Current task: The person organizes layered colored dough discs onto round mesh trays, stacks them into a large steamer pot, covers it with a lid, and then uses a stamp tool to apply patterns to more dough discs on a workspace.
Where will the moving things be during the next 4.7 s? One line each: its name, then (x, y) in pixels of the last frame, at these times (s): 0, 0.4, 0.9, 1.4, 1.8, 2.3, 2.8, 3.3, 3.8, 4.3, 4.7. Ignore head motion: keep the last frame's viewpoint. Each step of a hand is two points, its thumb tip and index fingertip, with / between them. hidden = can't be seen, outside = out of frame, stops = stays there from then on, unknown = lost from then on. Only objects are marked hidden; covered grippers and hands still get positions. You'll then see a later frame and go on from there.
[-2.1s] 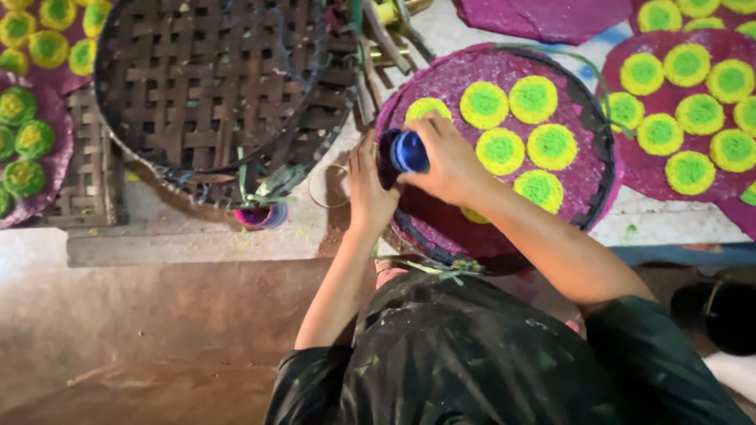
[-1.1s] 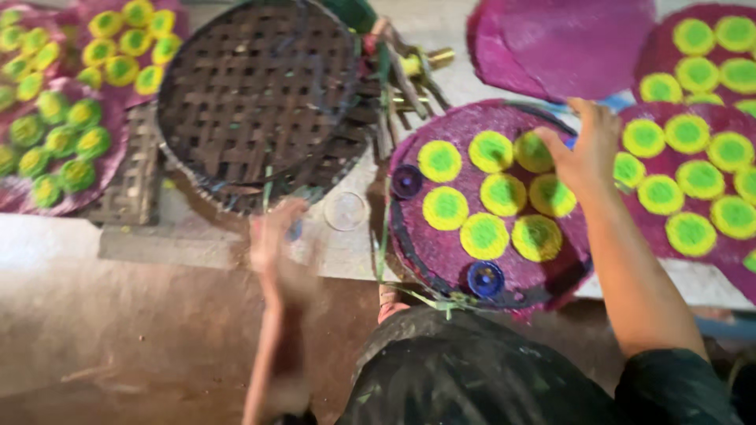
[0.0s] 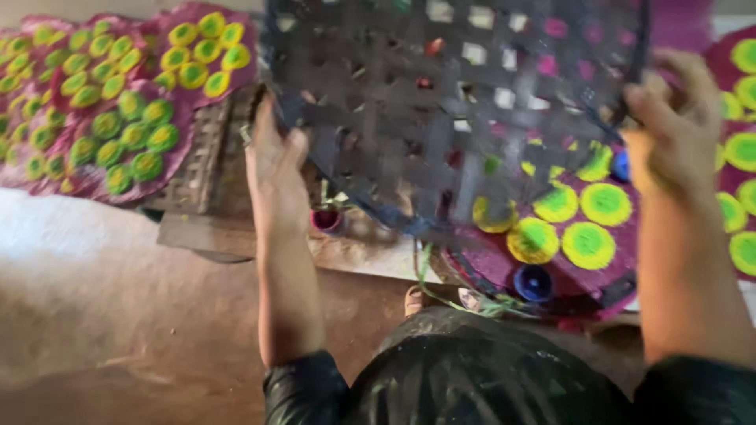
dark-rimmed woven bamboo tray: (455, 89) (601, 207) (564, 215) (574, 234) stops
mesh sheet with yellow-rimmed dough discs: outside outside outside outside (729, 216) outside outside (682, 213) (632, 213) stops
small magenta cup: (325, 218) (325, 218) (325, 218) (325, 218) (325, 218) (325, 218) (325, 218) (325, 218) (325, 218) (351, 208) (414, 240)
left hand: (306, 141)/(285, 93) (480, 244)/(465, 205) (462, 258)/(445, 226) (535, 250)/(535, 213) (734, 311)/(731, 298) (698, 273)/(676, 255) outside (577, 245)/(583, 230) (417, 238)/(393, 221) (370, 207)/(341, 201) (435, 237)/(396, 218)
right hand: (630, 98)/(648, 72) (730, 255)/(744, 233) (672, 248)/(684, 228) outside outside outside outside outside (708, 138)/(723, 133) (704, 153)/(709, 153) (635, 186)/(630, 173)

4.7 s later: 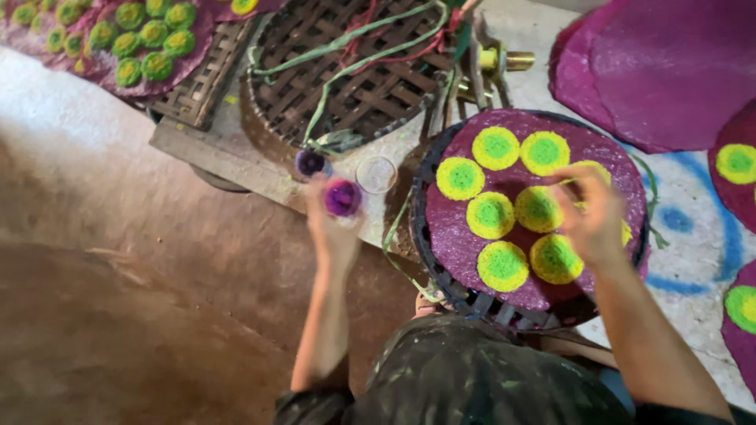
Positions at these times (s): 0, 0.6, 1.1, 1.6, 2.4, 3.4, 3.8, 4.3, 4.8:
woven tray with green and red strings: (351, 65) (351, 65) (351, 65) (351, 65) (339, 59) (526, 177) (522, 211) (507, 212) (478, 216)
small magenta cup: (343, 197) (464, 238) (528, 103) (616, 202) (610, 267) hidden hidden hidden hidden
small indigo cup: hidden (455, 241) (517, 114) (520, 109) (520, 109) hidden hidden hidden hidden
left hand: (365, 201)/(329, 172) (467, 261)/(424, 190) (460, 271)/(427, 203) (330, 193)/(308, 166) (257, 102)/(258, 106) (378, 191)/(385, 163) (401, 222)/(397, 200) (392, 217)/(382, 198) (477, 237)/(468, 212)
right hand: (551, 187)/(550, 175) (465, 228)/(468, 217) (540, 101)/(543, 92) (628, 194)/(621, 183) (656, 243)/(661, 228) (662, 212)/(656, 192) (638, 239)/(645, 233) (618, 252)/(635, 240) outside

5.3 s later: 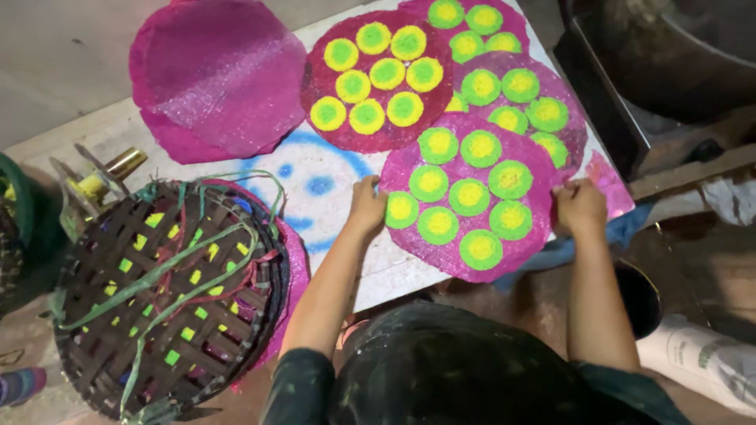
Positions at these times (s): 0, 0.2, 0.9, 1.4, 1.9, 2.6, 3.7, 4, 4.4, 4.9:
pink mesh sheet with green-rimmed dough discs: (469, 197) (472, 193) (474, 184) (213, 225) (111, 289) stops
small violet cup: outside outside outside outside outside outside outside outside (16, 345) (166, 173)
small mint green cup: hidden hidden hidden hidden hidden hidden (110, 331) (49, 299) (41, 308) (41, 308)
small dark cup with lavender rim: hidden hidden hidden hidden hidden hidden hidden hidden (40, 344) (155, 356)
left hand: (383, 190)/(376, 177) (396, 174)/(387, 168) (408, 156)/(403, 149) (111, 250)/(101, 241) (31, 360)/(3, 358) (17, 356)/outside (20, 355)/outside (35, 352)/outside (59, 355)/outside (144, 390)/(101, 337)
right hand: (556, 187)/(568, 185) (547, 193)/(560, 195) (556, 173)/(562, 172) (305, 129)/(314, 130) (238, 178)/(241, 176) (250, 194)/(255, 190) (118, 356)/(82, 318) (59, 326)/(28, 282) (44, 323)/(37, 312) (186, 157)/(177, 151)

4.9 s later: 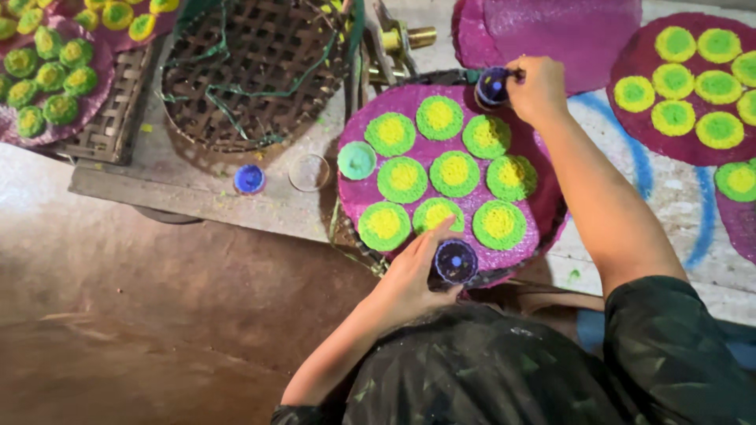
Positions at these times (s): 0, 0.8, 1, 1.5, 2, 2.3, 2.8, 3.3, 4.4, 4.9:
woven tray with thin green string: (254, 73) (254, 73) (260, 73) (244, 76) (224, 40) (424, 152) (461, 179) (446, 199) stops
dark red mesh sheet with yellow-rimmed dough discs: (703, 89) (703, 89) (703, 89) (703, 89) (703, 89) (703, 89) (703, 89) (703, 89) (729, 90) (734, 43)
small violet cup: (495, 85) (586, 174) (585, 181) stops
small dark cup with lavender rim: (455, 261) (478, 273) stops
small brown cup: (488, 94) (487, 95) (487, 95) (503, 93) (514, 97) (514, 97) (514, 97) hidden hidden hidden
left hand: (460, 291)/(456, 225) (305, 174)/(275, 158) (218, 137)/(218, 142) (201, 134)/(192, 132) (186, 138)/(169, 115) (318, 202)/(308, 174) (371, 230)/(350, 203) (473, 242)/(455, 214) (664, 130)/(652, 119) (661, 68)/(669, 44)
right hand: (511, 77)/(507, 67) (605, 160)/(611, 153) (563, 126)/(573, 112) (485, 108)/(511, 62) (501, 82)/(509, 47) (554, 159)/(553, 131) (560, 199)/(574, 171) (678, 192)/(686, 173) outside outside

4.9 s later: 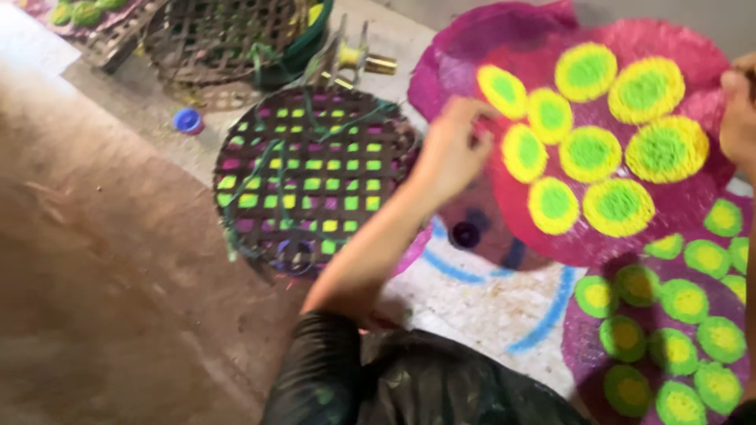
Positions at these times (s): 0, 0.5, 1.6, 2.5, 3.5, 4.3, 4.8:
thin-rimmed open lattice tray: (222, 33) (222, 33) (222, 33) (222, 33) (226, 1) (307, 124) (318, 161)
dark red mesh sheet with yellow-rimmed dough discs: (593, 151) (310, 149) (326, 171) stops
small violet cup: (465, 234) (465, 234) (299, 187) (260, 210) (260, 210) (260, 210) hidden
small blue cup: (187, 120) (187, 120) (172, 105) (390, 120) (403, 124) stops
small pink cup: hidden hidden (185, 110) (259, 92) (261, 101) stops
left hand: (483, 134)/(488, 114) (205, 149)/(204, 126) (191, 119)/(170, 87) (267, 116)/(257, 45) (190, 53)/(192, 50) (219, 148)/(226, 123) (239, 183)/(221, 143)
right hand: (722, 81)/(721, 83) (405, 87)/(409, 87) (288, 206)/(304, 160) (405, 124)/(406, 111) (409, 151)/(418, 145) (365, 201)/(406, 170) (378, 233)/(415, 210)

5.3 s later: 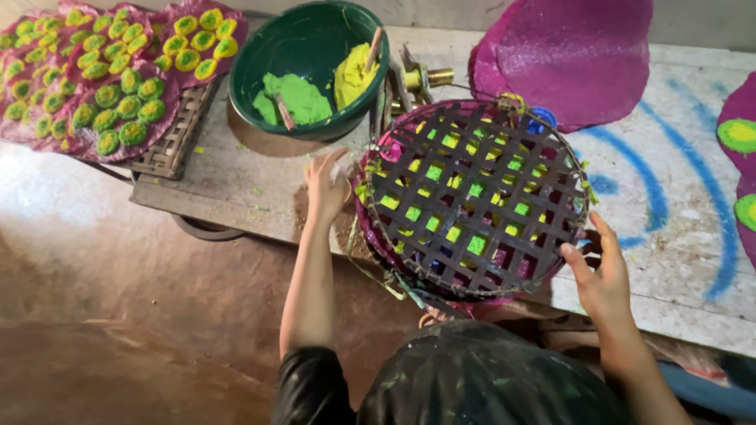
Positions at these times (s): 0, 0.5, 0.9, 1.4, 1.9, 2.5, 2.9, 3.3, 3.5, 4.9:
pale purple mesh sheet with green-rimmed dough discs: (745, 215) (745, 215) (745, 215) (745, 215) (745, 215) outside outside (733, 153) (577, 153) (433, 199)
magenta mesh sheet with green-rimmed dough discs: (738, 128) (738, 128) (738, 128) (738, 128) (738, 128) (738, 128) (738, 128) (738, 128) (738, 128) outside
left hand: (345, 176)/(345, 152) (343, 138)/(348, 132) (315, 125)/(323, 122) (440, 173)/(452, 161) (681, 239)/(686, 235) (727, 201)/(710, 184) outside (665, 125)/(652, 116) (496, 160)/(487, 156) (735, 122)/(722, 112)
right hand: (563, 250)/(590, 215) (567, 254)/(588, 221) (568, 253)/(591, 219) (631, 238)/(662, 214) outside outside outside outside (743, 88)/(737, 95) outside

